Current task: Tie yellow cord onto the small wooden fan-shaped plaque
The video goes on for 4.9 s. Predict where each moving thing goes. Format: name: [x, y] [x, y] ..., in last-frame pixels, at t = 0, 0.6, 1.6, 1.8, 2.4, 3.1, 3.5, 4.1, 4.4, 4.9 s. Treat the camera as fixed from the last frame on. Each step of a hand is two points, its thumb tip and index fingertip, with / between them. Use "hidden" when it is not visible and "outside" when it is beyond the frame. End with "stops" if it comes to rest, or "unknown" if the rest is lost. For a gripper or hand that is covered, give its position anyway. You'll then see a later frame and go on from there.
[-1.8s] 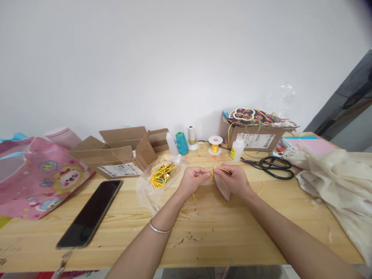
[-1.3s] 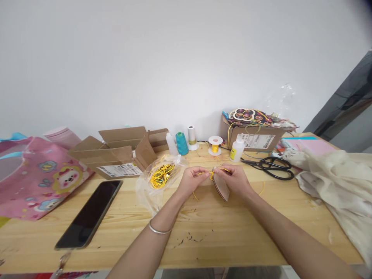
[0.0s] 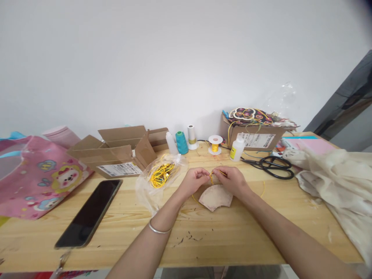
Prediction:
wooden fan-shaped plaque: [216, 197] [215, 193] [216, 193] [215, 192] [215, 190] [214, 193] [213, 191] [213, 188] [215, 189] [217, 191]
left hand: [212, 177]/[212, 177] [213, 176]/[210, 174] [210, 174]/[211, 174] [209, 173]/[209, 173] [208, 172]/[208, 173] [210, 171]/[209, 173] [211, 171]/[209, 174] [211, 170]/[209, 172] [211, 170]/[210, 171] [209, 172]/[210, 174]
right hand: [215, 172]/[214, 176] [216, 170]/[214, 175] [217, 167]/[216, 172] [218, 167]/[216, 172] [219, 164]/[221, 173] [213, 171]/[212, 165] [212, 170]/[210, 174] [211, 168]/[211, 171] [213, 165]/[212, 170] [214, 158]/[222, 170]

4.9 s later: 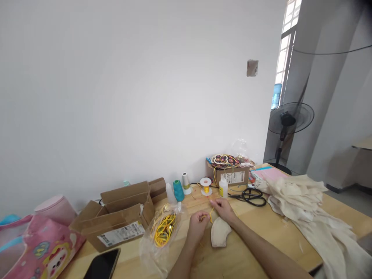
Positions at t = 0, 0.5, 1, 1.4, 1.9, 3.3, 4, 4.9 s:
left hand: [210, 214]/[211, 216] [212, 216]/[214, 217] [214, 218]/[215, 218] [212, 215]/[213, 217] [211, 213]/[211, 212] [210, 214]/[212, 215] [210, 213]/[211, 215] [208, 211]/[205, 206]
right hand: [211, 199]/[219, 209] [212, 202]/[223, 208] [213, 199]/[222, 208] [212, 202]/[211, 204] [211, 209]/[213, 216] [213, 213]/[207, 206] [211, 214]/[211, 213] [210, 212]/[207, 212]

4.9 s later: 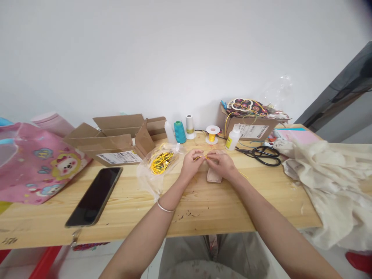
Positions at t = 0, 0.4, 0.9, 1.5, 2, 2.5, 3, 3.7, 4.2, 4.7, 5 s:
left hand: [206, 157]/[203, 152] [208, 159]/[206, 154] [206, 159]/[205, 155] [206, 159]/[205, 154] [206, 159]/[206, 158] stops
right hand: [208, 158]/[204, 158] [209, 157]/[208, 159] [279, 135]/[267, 144] [208, 160]/[207, 160] [209, 158]/[207, 158] [215, 153]/[212, 153] [216, 148]/[215, 150] [218, 147]/[217, 149] [219, 148]/[219, 148] [208, 158]/[207, 156] [209, 157]/[208, 158]

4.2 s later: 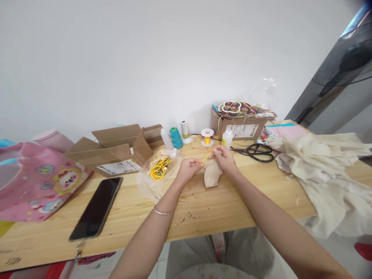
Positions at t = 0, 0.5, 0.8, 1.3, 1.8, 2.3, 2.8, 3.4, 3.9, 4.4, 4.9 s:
wooden fan-shaped plaque: [212, 175] [211, 176] [211, 176] [209, 174] [209, 174] [205, 177] stops
length of yellow cord: [206, 157] [203, 163] stops
right hand: [214, 149]/[213, 150] [204, 160]/[203, 159] [205, 159]/[204, 160] [205, 157]/[205, 158] [205, 158]/[204, 161] stops

